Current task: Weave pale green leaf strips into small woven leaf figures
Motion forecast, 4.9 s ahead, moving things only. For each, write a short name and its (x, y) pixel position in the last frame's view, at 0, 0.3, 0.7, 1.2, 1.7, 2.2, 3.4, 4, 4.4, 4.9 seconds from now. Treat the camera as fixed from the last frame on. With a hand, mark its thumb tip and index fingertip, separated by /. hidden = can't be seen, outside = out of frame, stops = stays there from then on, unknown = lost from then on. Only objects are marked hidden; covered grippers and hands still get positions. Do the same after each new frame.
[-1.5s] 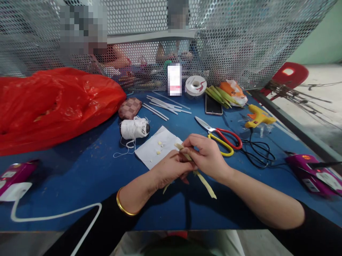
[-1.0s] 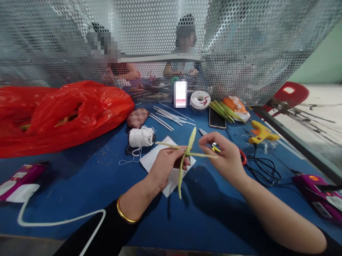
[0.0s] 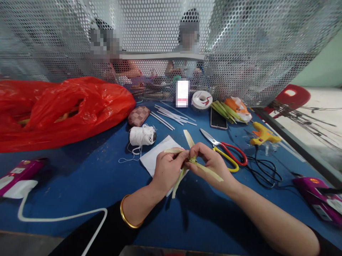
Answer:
pale green woven leaf strips: (191, 159) (190, 159) (190, 158) (188, 155) (185, 152) (185, 151) (188, 152) (194, 161) (194, 156) (189, 149)
left hand: (190, 151)/(194, 158) (191, 151)/(192, 158) (192, 149)/(188, 159) (189, 146)/(187, 156) (186, 142)/(187, 153) (190, 151)/(190, 153) (190, 151)/(192, 153) (197, 165)/(198, 168) (196, 154)/(194, 154) (191, 150)/(191, 148)
right hand: (189, 164)/(193, 160) (187, 164)/(192, 161) (187, 163)/(192, 160) (186, 161)/(190, 149) (195, 148)/(194, 150) (195, 151)/(193, 154) (194, 150)/(198, 160) (193, 153)/(200, 162) (198, 145)/(201, 154) (206, 140)/(201, 139)

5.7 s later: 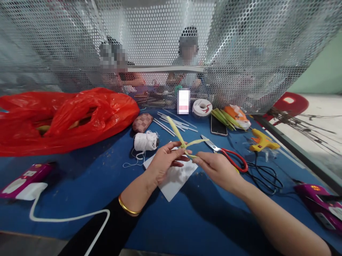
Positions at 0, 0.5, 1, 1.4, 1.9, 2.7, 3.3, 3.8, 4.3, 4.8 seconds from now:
pale green woven leaf strips: (184, 146) (183, 147) (186, 149) (186, 148) (187, 155) (184, 150) (186, 154) (198, 177) (187, 163) (181, 157)
left hand: (187, 149)/(186, 145) (181, 148)/(185, 145) (185, 151)/(187, 145) (188, 151)/(186, 142) (193, 154)/(191, 150) (184, 147)/(189, 146) (189, 153)/(190, 152) (204, 180)/(199, 189) unknown
right hand: (194, 159)/(205, 169) (192, 161)/(198, 168) (201, 152)/(202, 159) (184, 166)/(183, 169) (184, 169)/(190, 182) (195, 151)/(195, 161) (198, 163)/(200, 172) (193, 163)/(200, 169) (191, 180)/(187, 180) (187, 179)/(189, 177)

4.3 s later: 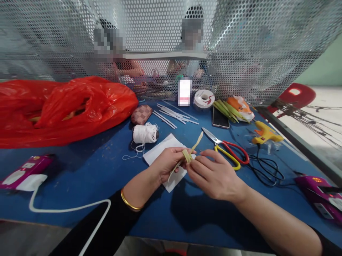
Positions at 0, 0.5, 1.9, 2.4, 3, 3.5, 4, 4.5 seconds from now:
pale green woven leaf strips: (188, 156) (181, 149) (189, 153) (189, 153) (192, 158) (192, 157) (189, 155) (189, 155)
right hand: (191, 172)/(187, 172) (186, 171)/(188, 169) (197, 150)/(195, 148) (195, 155)/(191, 156) (195, 148)/(200, 156) (195, 153)/(200, 158) (194, 150)/(195, 150) (197, 151)/(189, 150)

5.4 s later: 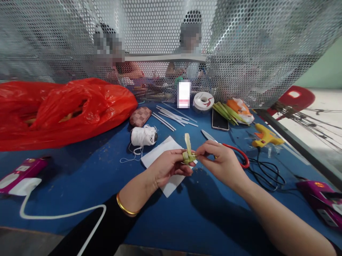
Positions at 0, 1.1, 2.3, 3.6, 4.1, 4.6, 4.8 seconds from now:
left hand: (190, 157)/(195, 156) (189, 157)/(196, 160) (186, 150)/(186, 153) (179, 147)/(181, 155) (191, 145)/(196, 156) (189, 150)/(196, 157) (193, 152)/(191, 163)
right hand: (200, 155)/(198, 160) (194, 157)/(195, 162) (193, 155)/(194, 151) (188, 158)/(193, 155) (189, 153)/(192, 152) (195, 149)/(196, 155) (198, 147)/(200, 155)

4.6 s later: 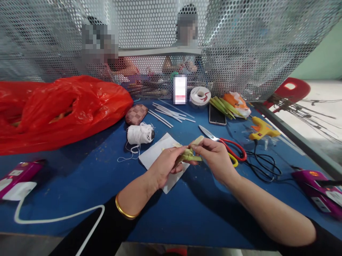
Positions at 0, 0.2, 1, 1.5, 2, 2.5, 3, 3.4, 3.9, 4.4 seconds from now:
pale green woven leaf strips: (189, 153) (190, 153) (192, 153) (193, 150) (189, 152) (189, 151) (185, 149) (184, 150) (181, 145) (183, 144)
left hand: (186, 146)/(194, 153) (190, 148)/(188, 159) (189, 144)/(191, 155) (199, 152)/(197, 157) (195, 156)/(195, 155) (194, 154)/(191, 153) (194, 152)/(189, 151) (191, 151)/(187, 151) (186, 146)/(184, 145) (190, 149)/(188, 142)
right hand: (192, 145)/(193, 151) (195, 143)/(197, 151) (196, 142)/(197, 137) (194, 143)/(195, 136) (194, 144)/(196, 139) (195, 144)/(200, 149) (189, 154)/(198, 165) (190, 154)/(204, 165) (194, 146)/(198, 155) (177, 157)/(180, 169)

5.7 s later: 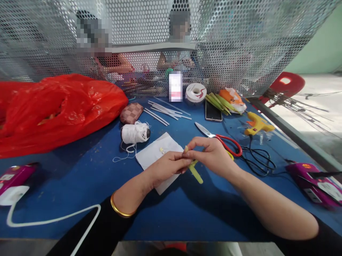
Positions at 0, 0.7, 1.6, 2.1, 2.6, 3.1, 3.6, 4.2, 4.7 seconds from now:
pale green woven leaf strips: (191, 164) (191, 162) (191, 165) (192, 166) (188, 151) (187, 156) (188, 156) (188, 150) (192, 165)
left hand: (196, 162)/(191, 169) (197, 160)/(194, 169) (197, 162)/(191, 171) (197, 159)/(195, 171) (195, 152)/(194, 157) (194, 159)/(195, 162) (193, 160)/(193, 165) (190, 151)/(192, 157) (196, 162)/(199, 171)
right hand: (184, 153)/(187, 156) (190, 141)/(190, 141) (188, 142)/(188, 147) (190, 139)/(189, 144) (188, 141)/(188, 142) (184, 147)/(186, 152) (186, 145)/(189, 153) (195, 132)/(194, 136) (184, 153)/(188, 156)

